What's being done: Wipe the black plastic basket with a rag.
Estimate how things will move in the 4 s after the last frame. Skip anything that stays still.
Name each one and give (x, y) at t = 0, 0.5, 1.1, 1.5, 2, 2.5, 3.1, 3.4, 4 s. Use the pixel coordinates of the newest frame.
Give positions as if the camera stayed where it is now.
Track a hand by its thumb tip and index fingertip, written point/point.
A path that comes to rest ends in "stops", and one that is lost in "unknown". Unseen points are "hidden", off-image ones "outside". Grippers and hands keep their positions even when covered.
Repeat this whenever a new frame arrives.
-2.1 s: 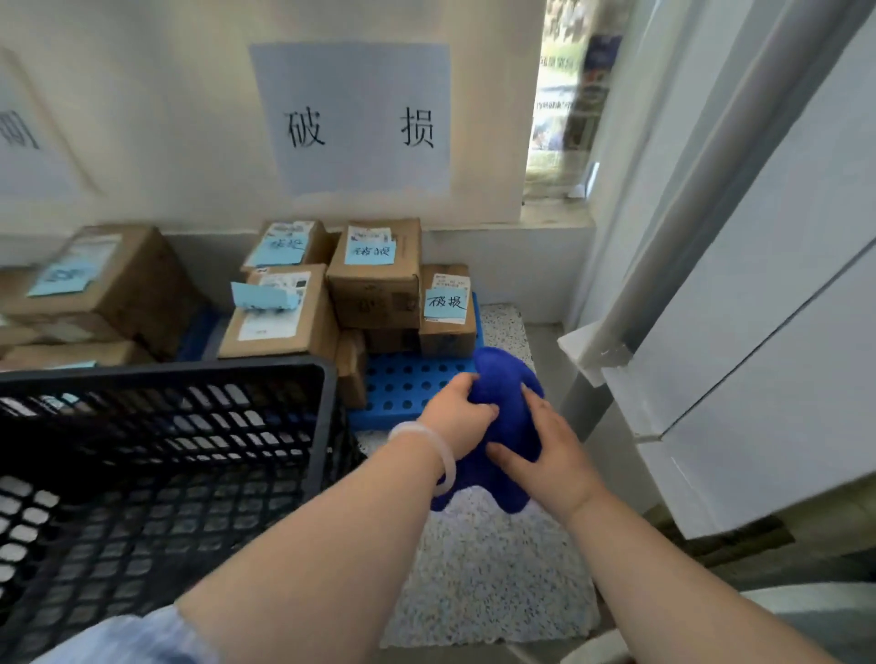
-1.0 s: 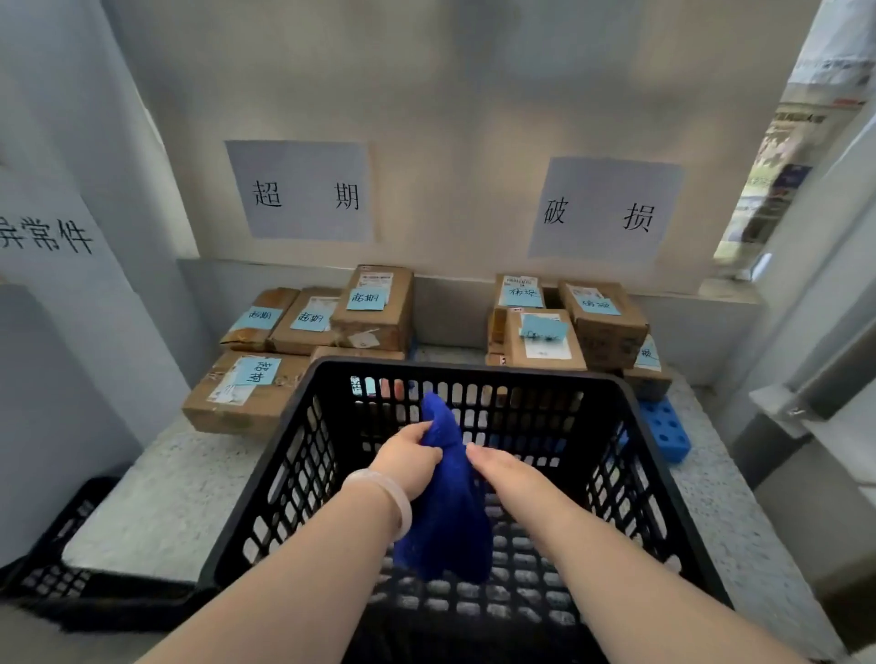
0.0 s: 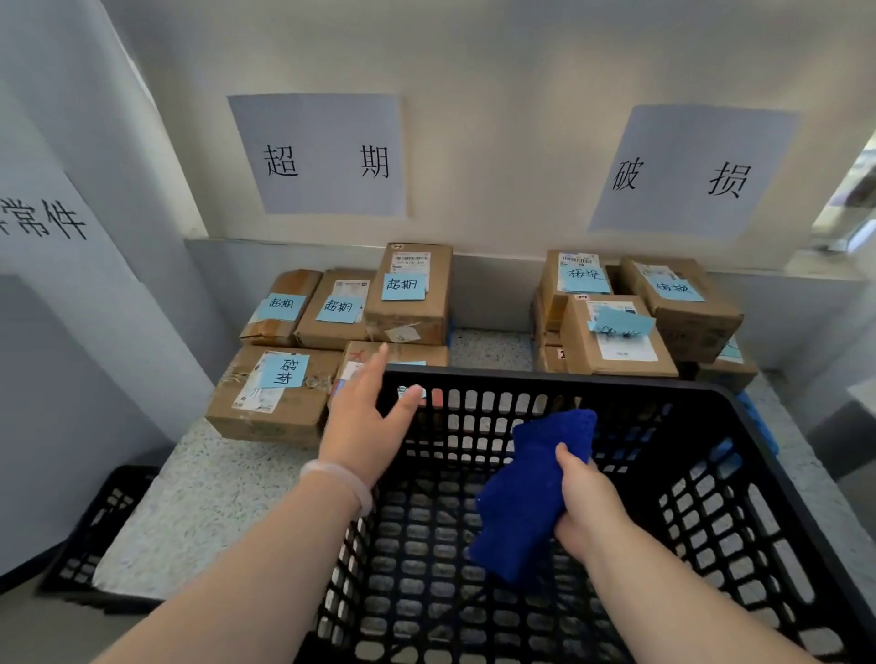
blue rag: (528, 493) (523, 463) (502, 422) (491, 418) (527, 403) (434, 405) (552, 424) (612, 434) (632, 446)
black plastic basket: (561, 541) (544, 540) (542, 529) (541, 530) (535, 530) (537, 523) (510, 522) (511, 530) (508, 521)
cardboard box with curled blue sticky note: (616, 338) (616, 338) (616, 338) (616, 338) (616, 338) (616, 338) (616, 338) (650, 340) (666, 339)
left hand: (416, 384)/(383, 341) (387, 412)/(355, 363) (383, 411)/(356, 365) (386, 413)/(355, 362) (388, 414)/(355, 363) (386, 413)/(355, 363) (379, 412)/(354, 365) (381, 404)/(358, 366) (383, 405)/(356, 368)
right hand: (554, 445)/(549, 443) (558, 420)/(565, 417) (481, 364)/(508, 392) (449, 435)/(524, 390) (509, 407)/(515, 357) (404, 379)/(403, 342) (546, 390)/(542, 348) (620, 396)/(614, 348) (660, 387)/(630, 360)

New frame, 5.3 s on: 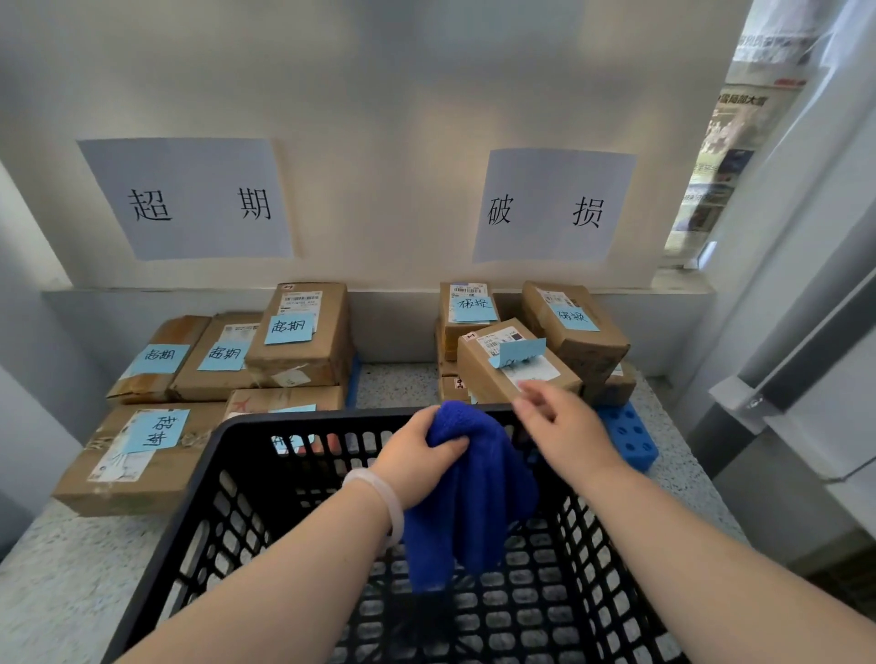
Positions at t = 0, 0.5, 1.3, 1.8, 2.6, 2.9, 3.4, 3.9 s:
blue rag: (469, 493) (496, 449) (479, 435) (480, 468) outside outside outside (418, 635)
black plastic basket: (397, 561) (397, 561) (397, 561) (397, 561) (425, 595) (422, 611) outside (410, 659)
cardboard box with curled blue sticky note: (516, 364) (518, 360) (500, 365) (495, 359) stops
left hand: (466, 434)/(454, 404) (510, 388)/(497, 369) (491, 377)/(483, 374) (476, 399)/(468, 382) outside outside outside/(386, 619) (201, 554)/(177, 490)
right hand: (517, 399)/(515, 377) (567, 355)/(575, 377) (541, 366)/(551, 387) (472, 443)/(474, 385) outside/(444, 599) outside/(456, 611) outside/(468, 588) (398, 608)/(430, 555)

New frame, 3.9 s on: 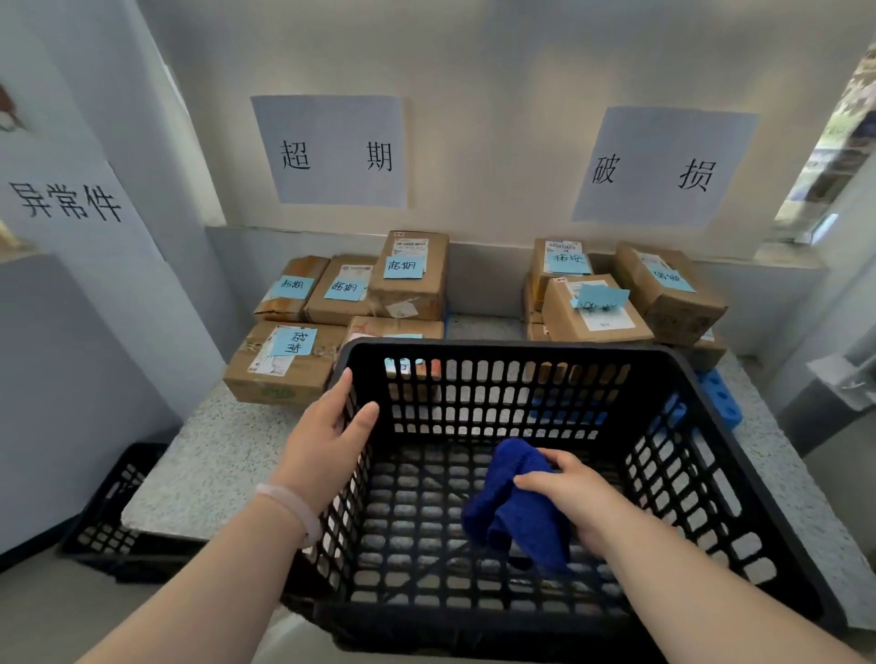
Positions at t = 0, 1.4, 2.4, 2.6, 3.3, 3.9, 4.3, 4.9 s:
blue rag: (517, 507) (369, 421) (363, 438) (361, 448) (357, 453) (347, 533) (340, 450) (360, 499)
black plastic basket: (527, 500) (479, 464) (474, 455) (473, 451) (465, 451) (473, 459) (471, 451) (480, 463)
left hand: (376, 401)/(352, 359) (329, 385)/(324, 364) (342, 387)/(324, 363) (345, 389)/(325, 361) (343, 392)/(325, 363) (345, 389)/(325, 364) (332, 371)/(327, 358) (337, 382)/(324, 363)
right hand: (505, 481)/(527, 453) (362, 394)/(379, 368) (345, 422)/(369, 399) (348, 433)/(364, 411) (346, 455)/(363, 409) (332, 549)/(343, 495) (332, 472)/(336, 414) (358, 504)/(369, 466)

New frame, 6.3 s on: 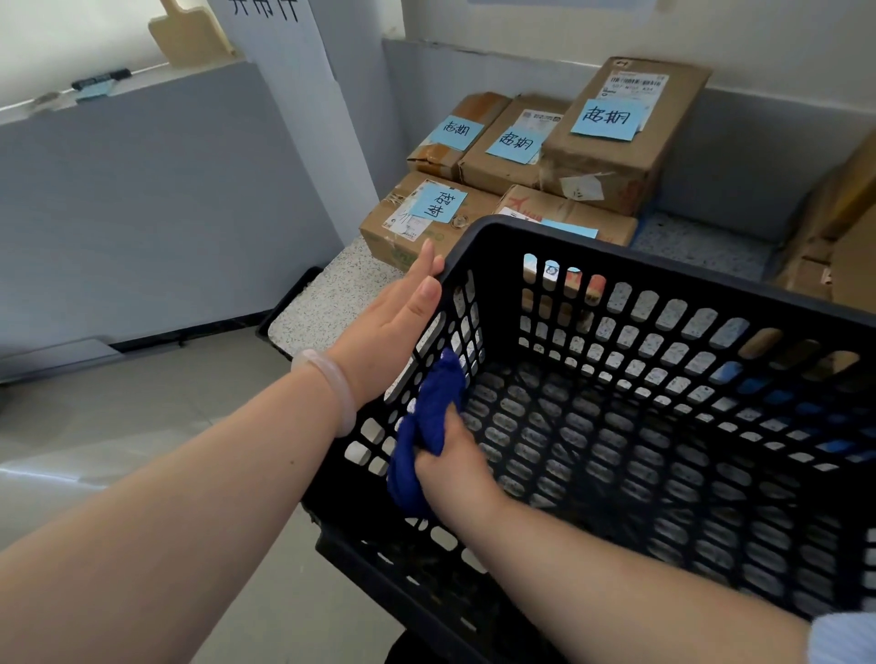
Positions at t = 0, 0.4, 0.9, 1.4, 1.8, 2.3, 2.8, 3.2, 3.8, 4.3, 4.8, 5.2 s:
blue rag: (426, 431) (393, 487) (390, 493) (401, 500) (403, 502) (487, 348) (491, 301) (487, 366) (499, 289) (538, 355) (630, 407) (676, 436)
black plastic basket: (602, 459) (622, 478) (616, 480) (609, 481) (606, 481) (635, 483) (601, 441) (592, 419) (640, 469) (628, 489) (669, 510) (669, 510)
left hand: (431, 270)/(432, 239) (436, 275)/(435, 238) (436, 278)/(438, 240) (440, 280)/(437, 242) (436, 279)/(437, 240) (432, 279)/(438, 241) (435, 278)/(441, 238) (429, 281)/(437, 234) (443, 290)/(445, 240) (482, 320)/(484, 246) (629, 393)/(624, 320) (672, 397)/(653, 302)
right hand: (410, 447)/(426, 402) (395, 505)/(383, 486) (397, 506)/(393, 512) (346, 505)/(373, 503) (396, 504)/(397, 506) (496, 322)/(534, 313) (475, 320)/(501, 277) (491, 367)/(503, 347) (519, 285)/(526, 278) (541, 369)/(563, 307) (742, 359)/(688, 349) (711, 425)/(675, 386)

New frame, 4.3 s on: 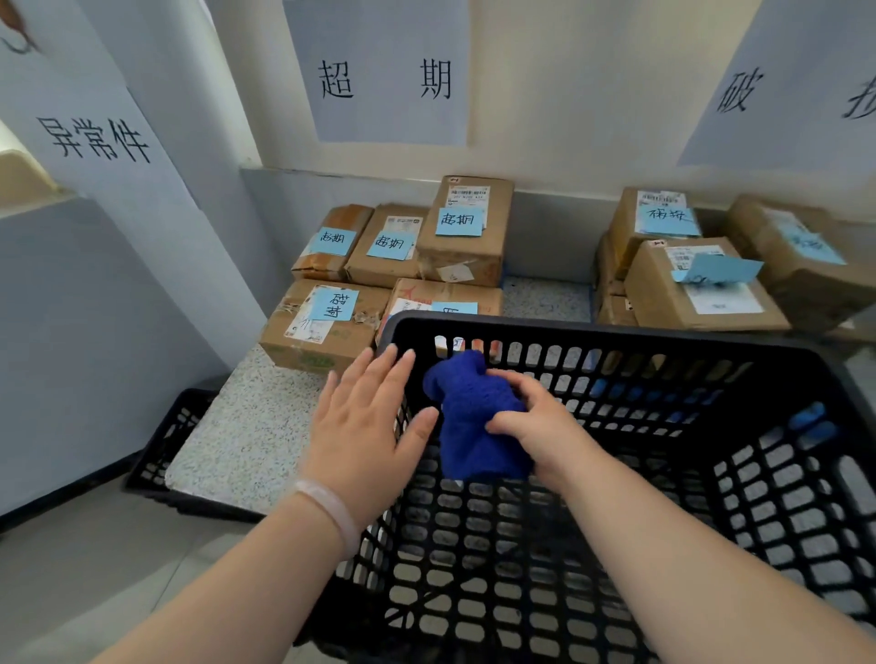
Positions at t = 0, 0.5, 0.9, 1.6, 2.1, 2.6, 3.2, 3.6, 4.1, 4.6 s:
blue rag: (474, 416) (556, 435) (591, 446) (495, 387) (499, 375) (469, 368) (441, 407) (453, 374) (535, 407) (672, 414)
black plastic basket: (575, 500) (603, 504) (603, 504) (576, 487) (570, 488) (565, 483) (569, 480) (571, 476) (591, 486) (604, 486)
left hand: (435, 403)/(412, 342) (553, 425)/(529, 371) (579, 418)/(541, 353) (423, 303)/(422, 282) (420, 309)/(420, 290) (414, 295)/(426, 291) (412, 302)/(420, 283) (421, 302)/(424, 295) (420, 302)/(425, 294) (432, 305)/(447, 302)
right hand: (480, 427)/(479, 372) (610, 380)/(575, 381) (612, 431)/(577, 410) (490, 365)/(551, 360) (473, 375)/(526, 345) (439, 365)/(483, 344) (460, 386)/(474, 376) (478, 375)/(488, 358) (585, 394)/(600, 378) (730, 421)/(733, 394)

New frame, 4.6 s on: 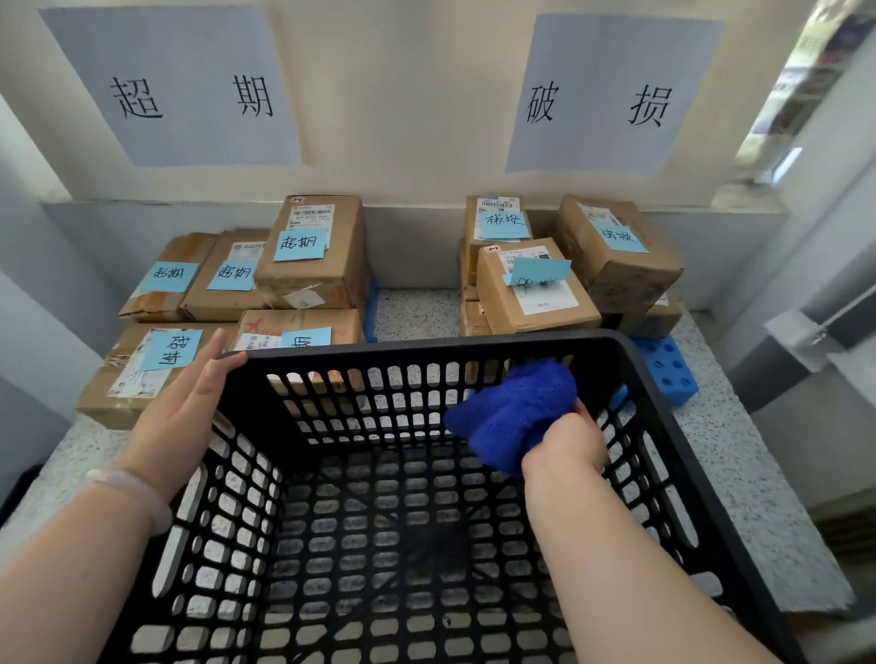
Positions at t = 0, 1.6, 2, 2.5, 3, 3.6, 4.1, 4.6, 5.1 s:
blue rag: (515, 413) (489, 410) (407, 421) (341, 444) (337, 440) (349, 448) (422, 434) (515, 392) (573, 340)
black plastic basket: (438, 507) (398, 478) (349, 479) (326, 490) (308, 481) (325, 475) (392, 490) (427, 500) (430, 515)
left hand: (214, 353)/(253, 342) (221, 358)/(240, 327) (215, 365)/(234, 326) (207, 367)/(231, 325) (207, 367)/(234, 327) (216, 369)/(229, 326) (220, 369)/(232, 329) (234, 366)/(245, 325) (238, 372)/(250, 337)
right hand: (561, 411)/(562, 385) (465, 418)/(501, 399) (384, 420)/(408, 420) (317, 445)/(348, 435) (322, 440)/(331, 440) (360, 443)/(373, 435) (443, 423)/(460, 412) (534, 387)/(551, 363) (592, 359)/(574, 333)

